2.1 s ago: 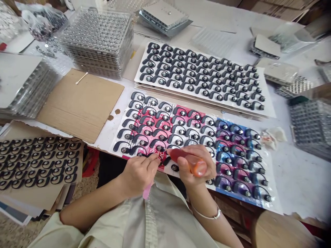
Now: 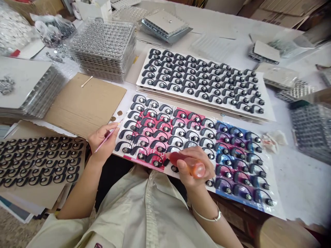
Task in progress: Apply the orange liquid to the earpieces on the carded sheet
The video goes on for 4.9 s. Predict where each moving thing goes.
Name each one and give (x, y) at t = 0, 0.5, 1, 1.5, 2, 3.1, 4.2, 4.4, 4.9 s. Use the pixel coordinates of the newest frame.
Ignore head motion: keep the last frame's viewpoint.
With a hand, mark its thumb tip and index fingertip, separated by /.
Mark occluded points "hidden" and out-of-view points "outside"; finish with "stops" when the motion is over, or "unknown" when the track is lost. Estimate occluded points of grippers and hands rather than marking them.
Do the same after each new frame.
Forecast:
orange liquid squeeze bottle: (187, 163) (183, 164) (178, 167) (175, 169) (205, 172) (178, 179) (176, 182) stops
thin pink tool: (105, 139) (106, 140) (106, 140) (106, 142) (137, 205) (142, 209) stops
left hand: (118, 129)/(117, 126) (118, 130)/(116, 127) (118, 130)/(117, 127) (119, 131)/(117, 128) (148, 182)/(154, 180) (152, 182)/(153, 180) stops
right hand: (177, 159)/(183, 155) (172, 160)/(178, 156) (168, 162)/(175, 156) (163, 166)/(171, 157) (209, 172)/(200, 161) (166, 178)/(172, 168) (166, 181)/(175, 173) (165, 180)/(173, 171) (166, 178)/(175, 170)

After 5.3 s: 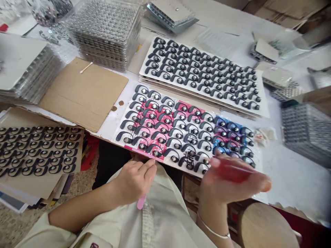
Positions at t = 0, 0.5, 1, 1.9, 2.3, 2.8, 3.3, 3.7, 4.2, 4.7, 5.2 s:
orange liquid squeeze bottle: (239, 174) (257, 162) (228, 175) (188, 170) (187, 171) (187, 171) (190, 173) stops
thin pink tool: (143, 196) (145, 198) (150, 194) (150, 193) (149, 193) (150, 193) (149, 193) (149, 192) (145, 180) (145, 179) (145, 175)
left hand: (152, 169)/(155, 167) (154, 168)/(159, 168) (156, 167)/(161, 166) (157, 167)/(161, 165) (157, 167)/(160, 166) (157, 167)/(160, 166) (157, 167)/(160, 166) (156, 167)/(161, 165) (156, 164)/(160, 165) (155, 164)/(160, 165) (158, 164)/(161, 164)
right hand: (265, 178)/(229, 164) (277, 158)/(264, 158) (244, 183)/(229, 165) (178, 168)/(188, 159) (176, 169)/(186, 159) (177, 169)/(186, 161) (179, 170)/(189, 162) (181, 172)/(191, 164) (180, 173)/(188, 164) stops

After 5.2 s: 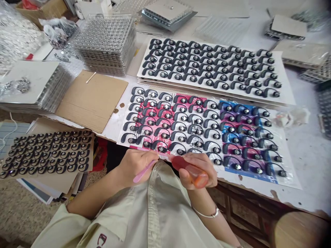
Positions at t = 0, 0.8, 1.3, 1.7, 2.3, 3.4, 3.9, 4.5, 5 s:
orange liquid squeeze bottle: (189, 171) (188, 170) (187, 171) (187, 170) (182, 172) (253, 157) (215, 163) (209, 162) (209, 163)
thin pink tool: (144, 171) (144, 166) (143, 160) (143, 160) (128, 153) (167, 187) (170, 190) stops
left hand: (157, 160)/(160, 160) (154, 158)/(159, 158) (156, 157)/(158, 156) (156, 156)/(159, 156) (142, 146)/(143, 144) (176, 166)/(183, 167) (179, 167)/(181, 166) (177, 168)/(179, 167) (178, 168)/(178, 167)
right hand: (179, 168)/(186, 159) (178, 168)/(184, 159) (178, 169)/(184, 160) (177, 168)/(182, 160) (172, 172)/(178, 160) (258, 158)/(246, 145) (203, 161)/(205, 152) (196, 158)/(201, 151) (196, 160)/(200, 152)

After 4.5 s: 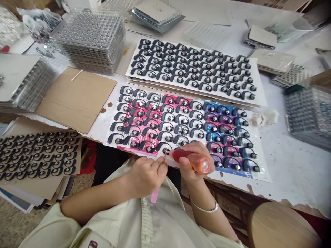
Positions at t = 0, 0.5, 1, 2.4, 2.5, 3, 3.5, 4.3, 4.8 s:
orange liquid squeeze bottle: (191, 160) (191, 161) (192, 161) (195, 167) (194, 167) (196, 169) (196, 170) stops
thin pink tool: (156, 190) (156, 191) (156, 190) (153, 186) (153, 186) (153, 183) (151, 181) (149, 167) (149, 161)
left hand: (163, 167)/(165, 165) (163, 167)/(164, 166) (162, 167)/(163, 165) (160, 164)/(163, 164) (160, 163)/(163, 164) (160, 162)/(165, 164) (160, 161)/(165, 164) (159, 159)/(164, 160) (159, 157)/(163, 158)
right hand: (179, 157)/(184, 150) (179, 158)/(184, 150) (179, 158)/(184, 151) (185, 164)/(191, 157) (184, 163)/(189, 156) (184, 164)/(190, 157) (185, 165)/(191, 158) (185, 167)/(189, 159) (184, 168)/(188, 159)

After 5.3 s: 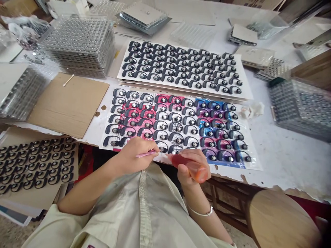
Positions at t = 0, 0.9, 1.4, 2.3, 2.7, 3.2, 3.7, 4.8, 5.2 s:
orange liquid squeeze bottle: (188, 167) (186, 171) (184, 169) (249, 144) (207, 134) (189, 138) (186, 138) (189, 140) (189, 143)
thin pink tool: (147, 154) (151, 144) (150, 143) (145, 156) (153, 167) (160, 172) stops
left hand: (155, 153)/(160, 155) (156, 148)/(159, 153) (157, 148)/(159, 152) (157, 151)/(161, 152) (159, 147)/(164, 147) (164, 149)/(165, 147) stops
right hand: (178, 165)/(182, 156) (175, 171)/(180, 159) (171, 170)/(178, 157) (264, 144)/(238, 132) (198, 133)/(202, 125) (177, 135)/(181, 132) (173, 135)/(179, 132) (178, 137)/(183, 134) (179, 139)/(184, 135)

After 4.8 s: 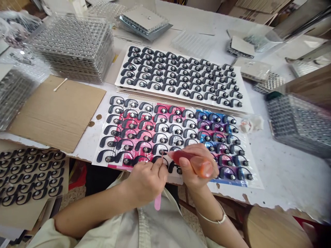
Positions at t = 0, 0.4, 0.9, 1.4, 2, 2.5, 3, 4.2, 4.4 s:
orange liquid squeeze bottle: (192, 163) (191, 164) (191, 164) (191, 165) (192, 167) (193, 168) stops
thin pink tool: (158, 197) (157, 196) (157, 196) (157, 196) (154, 192) (149, 181) (147, 169) (146, 159) (147, 156)
left hand: (162, 168)/(164, 166) (162, 168)/(164, 166) (161, 168)/(164, 166) (160, 168)/(163, 166) (158, 165)/(160, 167) (154, 163)/(160, 163) (154, 162)/(161, 163) (153, 157)/(159, 159) (155, 156)/(158, 157)
right hand: (180, 158)/(185, 154) (181, 159)/(186, 155) (177, 159)/(184, 154) (178, 159)/(185, 155) (180, 160)/(186, 157) (180, 160)/(186, 159) stops

